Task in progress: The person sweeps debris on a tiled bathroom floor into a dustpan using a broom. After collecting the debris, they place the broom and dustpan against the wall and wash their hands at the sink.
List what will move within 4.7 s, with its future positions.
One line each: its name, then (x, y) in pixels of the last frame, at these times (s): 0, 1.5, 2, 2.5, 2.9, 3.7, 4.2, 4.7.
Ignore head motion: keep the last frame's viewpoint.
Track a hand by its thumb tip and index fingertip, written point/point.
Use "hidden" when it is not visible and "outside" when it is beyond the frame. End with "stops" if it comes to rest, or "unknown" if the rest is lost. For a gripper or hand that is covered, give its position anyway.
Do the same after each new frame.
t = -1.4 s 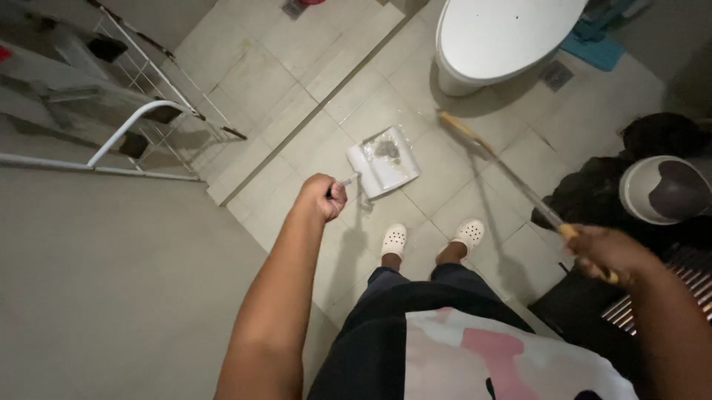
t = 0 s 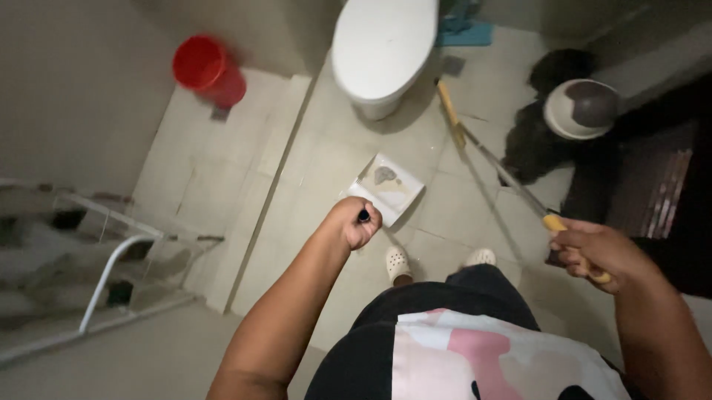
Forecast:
white long-handled dustpan: (383, 193) (619, 39) (624, 35) (620, 40) (622, 41) (424, 175) (400, 190) (396, 197)
yellow broom with metal handle: (498, 169) (675, 129) (664, 127) (638, 149) (664, 139) (547, 166) (513, 245) (472, 195)
left hand: (370, 204)/(367, 204) (542, 175)/(532, 158) (517, 193)/(507, 162) (503, 202)/(497, 172) (527, 192)/(519, 176) (402, 218)/(401, 220) (379, 220)/(384, 221) (386, 217)/(388, 219)
right hand: (557, 240)/(550, 222) (634, 227)/(631, 216) (615, 238)/(614, 220) (602, 251)/(605, 234) (612, 252)/(619, 229) (565, 281)/(569, 257) (536, 284)/(534, 288) (503, 250)/(504, 256)

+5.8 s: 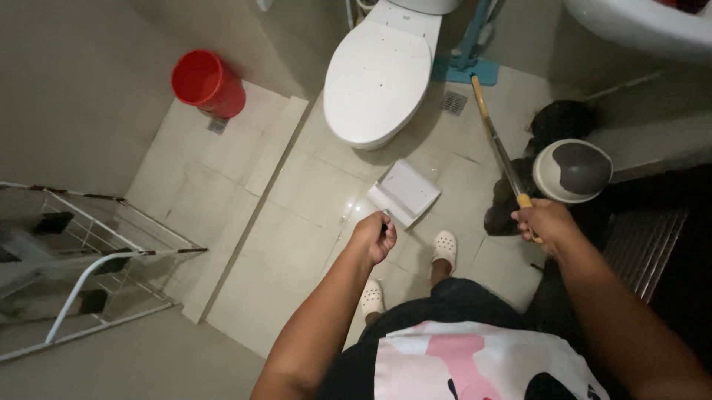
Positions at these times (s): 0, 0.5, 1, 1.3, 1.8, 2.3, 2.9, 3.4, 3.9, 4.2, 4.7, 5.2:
white long-handled dustpan: (400, 197) (405, 174) (414, 176) (406, 183) (405, 184) (403, 195) (358, 225) (358, 228) (351, 233) (345, 236) (341, 248) (331, 277)
yellow broom with metal handle: (500, 151) (546, 104) (498, 157) (484, 169) (471, 156) (496, 170) (445, 201) (467, 191) (447, 204) (399, 236) (472, 174) (384, 263)
left hand: (387, 218)/(385, 221) (389, 204)/(391, 204) (386, 205)/(388, 204) (387, 201)/(383, 198) (393, 206)/(388, 203) (370, 236)/(366, 237) (349, 252)/(347, 249) (350, 250)/(347, 246) (341, 268)/(339, 264) (336, 271)/(334, 268) (326, 304)/(322, 306) (329, 316)/(327, 316)
right hand: (519, 214)/(517, 208) (545, 158)/(544, 158) (511, 238)/(517, 231) (544, 217)/(536, 212) (501, 207)/(500, 204) (586, 203)/(582, 190) (497, 253)/(494, 248) (569, 215)/(556, 199) (491, 242)/(493, 242) (474, 257)/(465, 251) (529, 191)/(535, 200) (456, 283)/(452, 276)

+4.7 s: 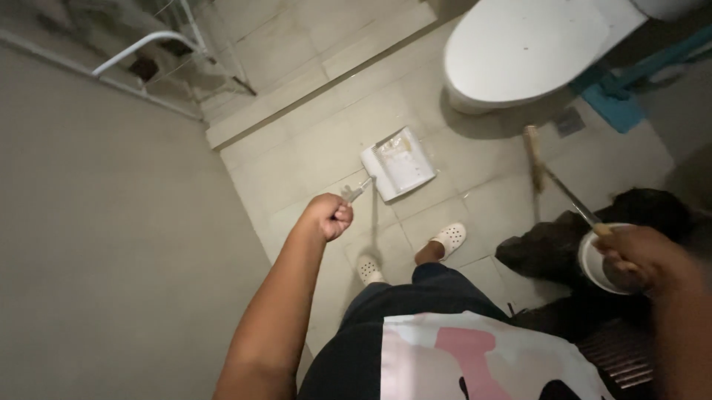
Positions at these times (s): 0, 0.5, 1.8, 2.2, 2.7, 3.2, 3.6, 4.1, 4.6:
white long-handled dustpan: (393, 167) (366, 184) (300, 223) (293, 221) (295, 223) (290, 206) (274, 175) (252, 168) (255, 185)
yellow broom with metal handle: (561, 188) (423, 205) (351, 218) (399, 151) (406, 199) (388, 203) (391, 198) (424, 161) (360, 185)
left hand: (345, 203)/(342, 202) (341, 214)/(339, 213) (278, 246)/(275, 243) (284, 242)/(283, 234) (285, 252)/(281, 250) (298, 249)/(298, 245) (298, 253)/(294, 246) (297, 262)/(278, 253) (289, 261)/(272, 253)
right hand: (601, 237)/(596, 248) (477, 264)/(472, 257) (414, 246)/(410, 239) (457, 195)/(457, 193) (448, 234)/(454, 238) (435, 239)/(437, 230) (445, 234)/(444, 224) (451, 183)/(457, 189) (423, 218)/(421, 206)

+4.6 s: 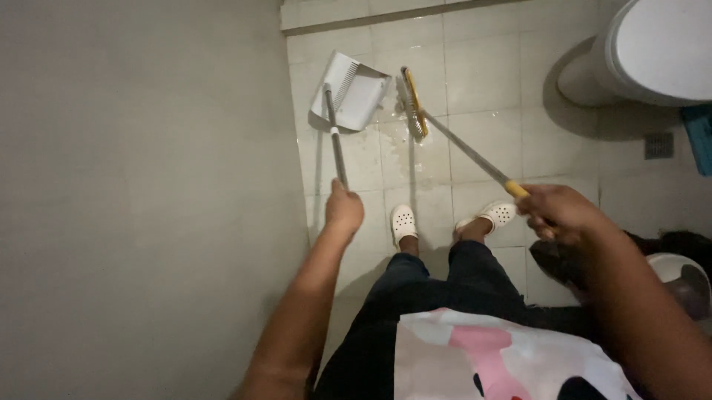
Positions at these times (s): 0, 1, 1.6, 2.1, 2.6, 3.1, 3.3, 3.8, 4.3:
white long-handled dustpan: (346, 98) (299, 93) (280, 129) (268, 138) (273, 134) (266, 157) (261, 163) (281, 169) (308, 120)
yellow broom with metal handle: (459, 144) (479, 185) (423, 103) (355, 72) (352, 78) (301, 77) (292, 120) (422, 126) (398, 145)
left hand: (350, 192)/(332, 177) (299, 189)/(298, 181) (276, 200)/(276, 202) (263, 208)/(263, 207) (273, 211)/(272, 212) (250, 237)/(247, 238) (245, 238)/(244, 239) (255, 229)/(253, 228) (281, 186)/(281, 188)
right hand: (518, 206)/(513, 192) (544, 224)/(538, 229) (477, 153)/(475, 147) (398, 114)/(397, 118) (376, 116)/(375, 121) (359, 149)/(362, 129) (347, 161)/(352, 150) (466, 165)/(465, 172) (446, 186)/(443, 191)

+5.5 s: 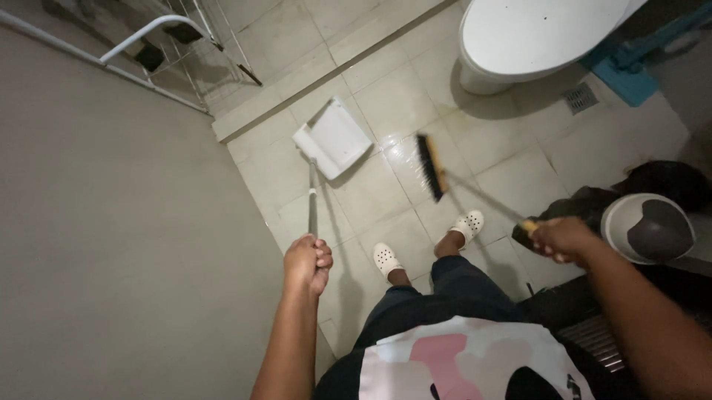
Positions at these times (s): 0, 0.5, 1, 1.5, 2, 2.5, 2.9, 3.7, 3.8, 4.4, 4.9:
white long-handled dustpan: (329, 146) (350, 175) (350, 182) (361, 180) (394, 132) (431, 115) (415, 98) (331, 51) (327, 53) (378, 81) (434, 95)
yellow broom with metal handle: (476, 194) (432, 147) (390, 142) (484, 163) (496, 175) (564, 160) (513, 157) (422, 57) (413, 63) (473, 144) (518, 181)
left hand: (313, 238)/(313, 239) (331, 255)/(331, 257) (334, 264)/(334, 265) (338, 243)/(339, 243) (361, 204)/(362, 204) (379, 187)/(381, 188) (361, 162)/(363, 161) (284, 139)/(284, 145) (277, 139)/(277, 145) (322, 140)/(321, 142) (365, 142)/(363, 145)
right hand: (531, 238)/(531, 235) (487, 212)/(480, 200) (423, 177)/(421, 179) (527, 218)/(524, 221) (544, 236)/(542, 225) (595, 227)/(592, 219) (546, 219)/(537, 224) (426, 115)/(423, 119) (425, 108)/(420, 114) (499, 206)/(494, 219) (530, 244)/(524, 258)

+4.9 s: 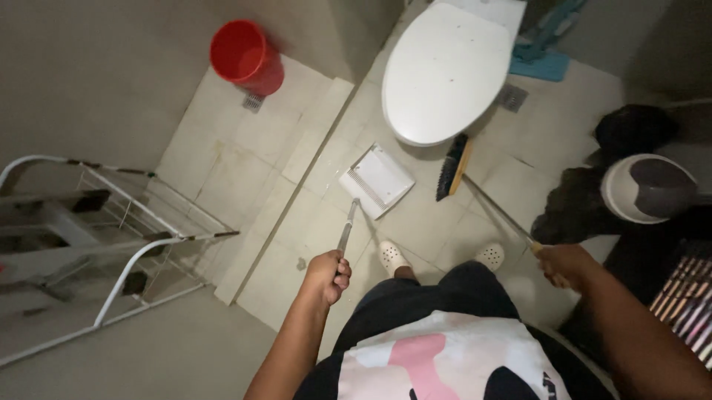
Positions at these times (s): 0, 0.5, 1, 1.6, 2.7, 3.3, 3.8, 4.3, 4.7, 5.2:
white long-handled dustpan: (373, 186) (419, 195) (459, 210) (486, 216) (520, 335) (523, 332) (500, 310) (494, 281) (479, 276) (459, 265)
yellow broom with metal handle: (489, 202) (527, 187) (535, 220) (529, 250) outside outside outside outside (480, 351) (533, 384)
left hand: (340, 254)/(339, 258) (380, 248)/(380, 252) (410, 245)/(409, 251) (409, 252)/(405, 253) (439, 332)/(437, 332) (426, 347)/(423, 348) (422, 324)/(420, 324) (415, 314)/(412, 317) (402, 303)/(400, 304) (406, 298)/(404, 298)
right hand: (535, 254)/(538, 268) (568, 250)/(562, 255) (572, 286)/(557, 293) (518, 353)/(516, 333) outside outside outside outside (461, 399)/outside outside

